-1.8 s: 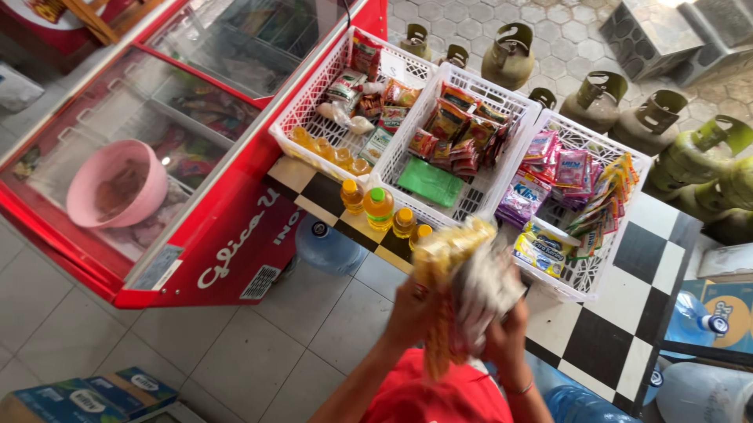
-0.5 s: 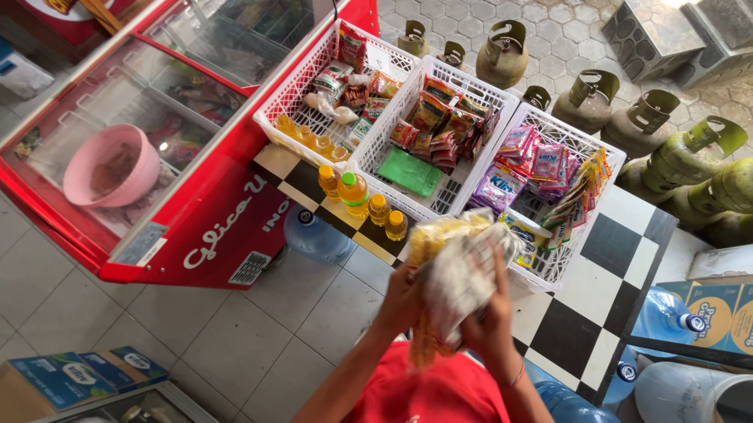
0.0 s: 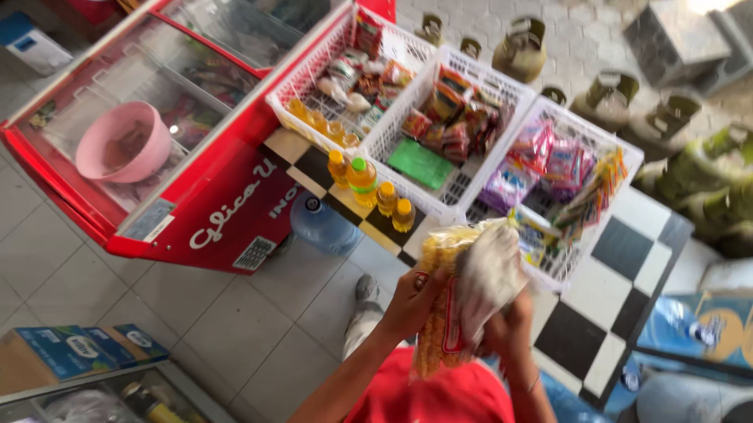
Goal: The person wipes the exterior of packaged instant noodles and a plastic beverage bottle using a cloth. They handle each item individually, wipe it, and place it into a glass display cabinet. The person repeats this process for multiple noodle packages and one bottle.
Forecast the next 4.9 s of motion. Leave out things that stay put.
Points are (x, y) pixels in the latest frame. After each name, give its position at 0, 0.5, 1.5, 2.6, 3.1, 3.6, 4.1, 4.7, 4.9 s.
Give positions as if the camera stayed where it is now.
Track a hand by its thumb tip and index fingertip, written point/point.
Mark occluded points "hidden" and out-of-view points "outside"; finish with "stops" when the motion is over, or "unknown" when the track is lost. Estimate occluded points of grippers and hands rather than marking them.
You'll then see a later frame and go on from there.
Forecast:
yellow noodle pack with red label: (447, 296) (443, 310) (491, 316) (525, 327) (495, 321) (468, 312) (480, 321) (511, 310) (494, 342)
checkered cloth: (491, 276) (484, 275) (568, 358) (567, 372) (565, 375) (517, 381) (526, 390) (535, 379) (567, 369)
left hand: (439, 261)/(447, 259) (442, 273)/(447, 270) (456, 263)/(455, 258) (508, 352)/(494, 265) (503, 353)/(504, 296) (471, 348)/(464, 264) (492, 336)/(477, 260) (489, 325)/(469, 254) (472, 323)/(473, 271)
right hand: (477, 297)/(483, 268) (469, 294)/(477, 262) (538, 313)/(545, 277) (521, 312)/(511, 272) (538, 304)/(539, 269) (482, 344)/(483, 297) (491, 332)/(495, 287) (510, 363)/(504, 316) (525, 351)/(522, 307)

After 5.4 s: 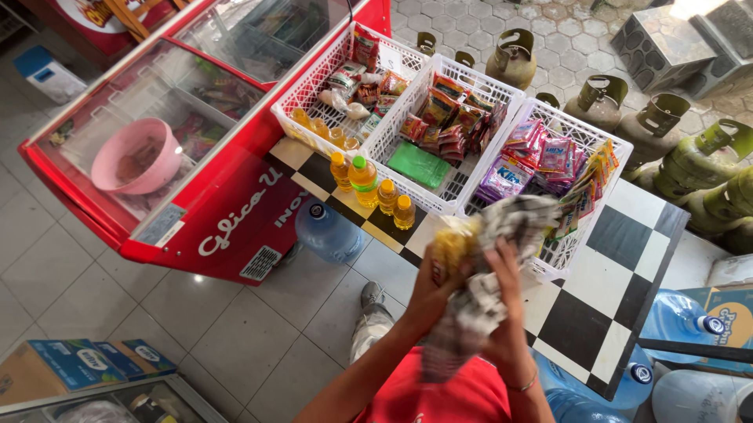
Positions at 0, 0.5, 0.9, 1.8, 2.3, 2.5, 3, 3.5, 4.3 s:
yellow noodle pack with red label: (452, 256) (467, 299) (443, 251) (463, 253) (460, 244) (468, 288) (479, 290) (481, 290) (496, 306)
checkered cloth: (488, 282) (529, 280) (470, 297) (482, 296) (495, 269) (512, 269) (522, 256) (532, 331) (529, 272)
left hand: (467, 269)/(458, 240) (472, 287)/(463, 256) (457, 258)/(445, 237) (470, 266)/(458, 242) (468, 262)/(455, 239) (476, 273)/(467, 251) (483, 273)/(469, 245) (466, 259)/(465, 231) (494, 330)/(456, 236)
right hand: (458, 313)/(496, 254) (534, 287)/(556, 259) (451, 346)/(464, 281) (469, 312)/(491, 271) (478, 289)/(498, 258) (499, 269)/(523, 241) (514, 272)/(532, 243) (510, 318)/(513, 296) (497, 300)/(505, 285)

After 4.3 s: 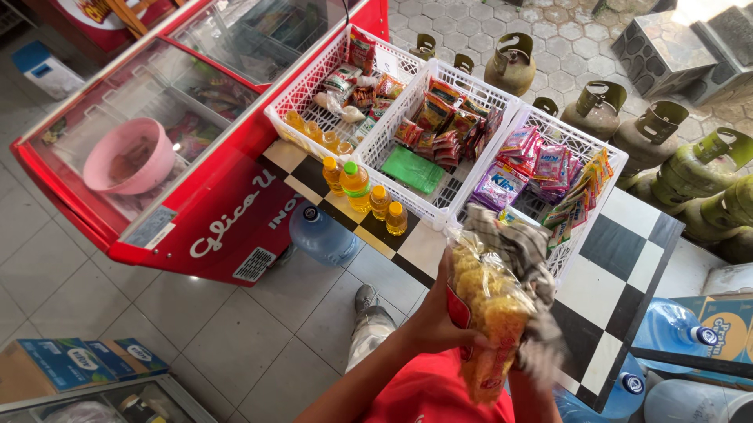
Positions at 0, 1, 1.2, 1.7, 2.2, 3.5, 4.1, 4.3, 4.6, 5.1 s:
yellow noodle pack with red label: (488, 311) (465, 296) (445, 280) (438, 257) (456, 292) (439, 243) (446, 254) (452, 294) (442, 252) (442, 273)
checkered cloth: (524, 276) (521, 316) (556, 282) (468, 279) (502, 254) (458, 290) (472, 288) (491, 270) (465, 292) (485, 302)
left hand: (485, 336)/(450, 239) (446, 290)/(459, 267) (434, 275)/(444, 269) (438, 261)/(450, 249) (455, 275)/(468, 263) (430, 249)/(442, 237) (439, 261)/(449, 245) (448, 277)/(461, 264) (436, 267)/(449, 256) (427, 263)/(441, 251)
right hand: (491, 304)/(499, 289) (515, 300)/(524, 288) (581, 288)/(596, 284) (441, 323)/(466, 275) (471, 288)/(498, 253) (441, 336)/(446, 296) (452, 334)/(461, 294) (473, 297)/(487, 260) (449, 337)/(452, 294) (478, 309)/(472, 307)

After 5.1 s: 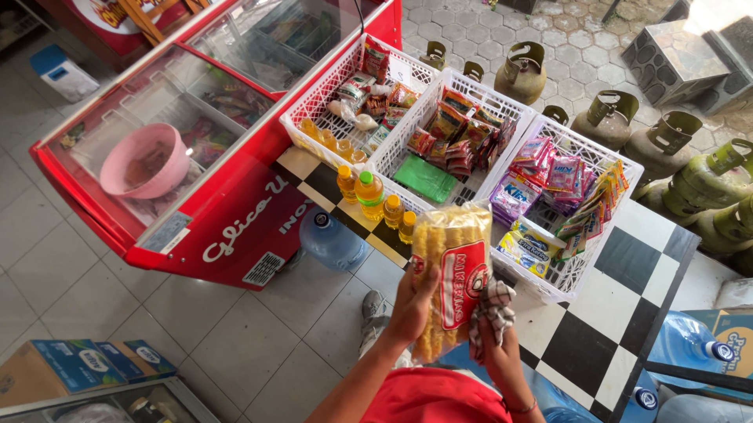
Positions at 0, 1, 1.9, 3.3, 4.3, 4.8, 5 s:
yellow noodle pack with red label: (452, 282) (483, 318) (471, 302) (461, 286) (375, 308) (431, 303) (486, 359)
checkered cloth: (494, 313) (539, 320) (524, 304) (521, 345) (469, 287) (481, 312) (481, 312)
left hand: (437, 272)/(451, 260) (485, 315)/(460, 261) (466, 293)/(471, 279) (419, 259)/(448, 251) (337, 303)/(359, 290) (411, 286)/(427, 287) (476, 323)/(491, 327)
right hand: (487, 320)/(481, 317) (541, 316)/(509, 301) (508, 309)/(508, 307) (512, 328)/(495, 321) (451, 283)/(470, 263) (483, 380)/(473, 359) outside/(492, 407)

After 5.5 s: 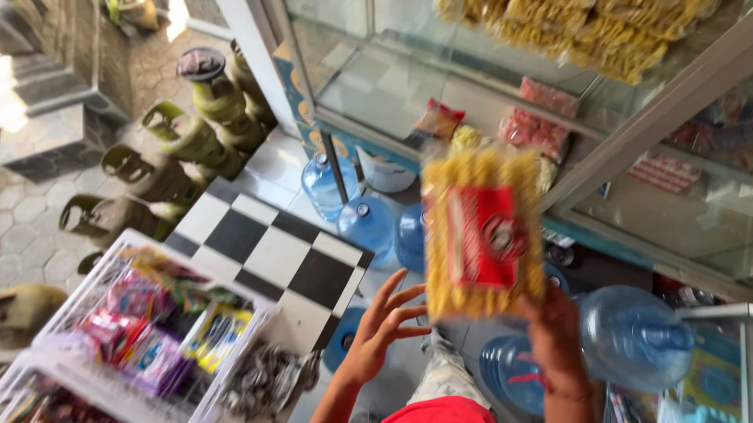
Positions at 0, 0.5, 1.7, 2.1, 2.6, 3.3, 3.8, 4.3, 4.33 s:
yellow noodle pack with red label: (484, 235) outside hidden hidden hidden hidden hidden hidden hidden
checkered cloth: (268, 378) (268, 378) (268, 378) (268, 378) (248, 388) (265, 354) (253, 370) (236, 404) (237, 402)
left hand: (394, 310)/(399, 274) (475, 150)/(480, 135) (375, 201)/(377, 191) (279, 405)/(283, 386) outside outside outside outside outside
right hand: (521, 300)/(522, 273) (553, 36)/(569, 8) (478, 66)/(478, 54) (308, 346)/(293, 329) outside/(231, 413) (243, 351)/(235, 347) (224, 361)/(222, 365) (206, 420)/(206, 413) (207, 419)/(206, 413)

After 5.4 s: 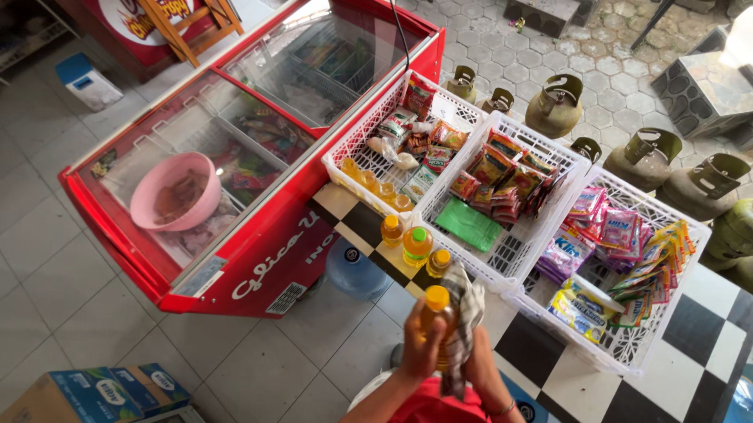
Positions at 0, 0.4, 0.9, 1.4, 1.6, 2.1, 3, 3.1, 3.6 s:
checkered cloth: (462, 320) (447, 338) (440, 346) (436, 337) (449, 330) (473, 349) (504, 337) (509, 351) (531, 342)
small yellow bottle with orange cap: (438, 323) (413, 316) (412, 323) (409, 318) (422, 310) (458, 306) (478, 309) (489, 309) (510, 340)
left hand: (438, 320)/(442, 307) (411, 316)/(420, 298) (407, 329)/(416, 301) (395, 319)/(414, 296) (409, 311)/(427, 290) (438, 296)/(454, 288) (461, 303)/(472, 282) (473, 305)/(474, 282) (517, 331)/(509, 305)
right hand: (462, 333)/(459, 317) (452, 347)/(447, 322) (446, 346)/(442, 320) (441, 344)/(441, 314) (453, 336)/(455, 303) (488, 334)/(481, 304) (522, 353)/(525, 307) (530, 340)/(521, 306) (542, 337)/(542, 312)

